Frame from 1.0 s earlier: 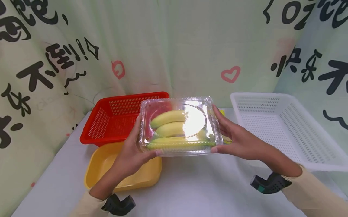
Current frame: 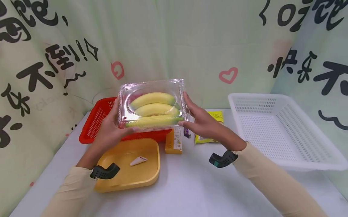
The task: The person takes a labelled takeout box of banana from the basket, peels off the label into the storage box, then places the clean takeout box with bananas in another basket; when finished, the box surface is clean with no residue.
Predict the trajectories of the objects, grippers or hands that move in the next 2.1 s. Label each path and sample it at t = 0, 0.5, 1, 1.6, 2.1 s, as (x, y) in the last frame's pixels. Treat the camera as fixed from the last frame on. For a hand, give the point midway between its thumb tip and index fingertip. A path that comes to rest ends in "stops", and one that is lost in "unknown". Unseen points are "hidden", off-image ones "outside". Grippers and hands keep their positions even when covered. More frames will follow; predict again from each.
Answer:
clear plastic takeout box of bananas: (153, 105) (142, 105) (136, 113) (135, 117) (135, 119)
left hand: (136, 111) (126, 110) (123, 116) (124, 120) (123, 122)
right hand: (185, 107) (173, 106) (164, 113) (161, 116) (160, 118)

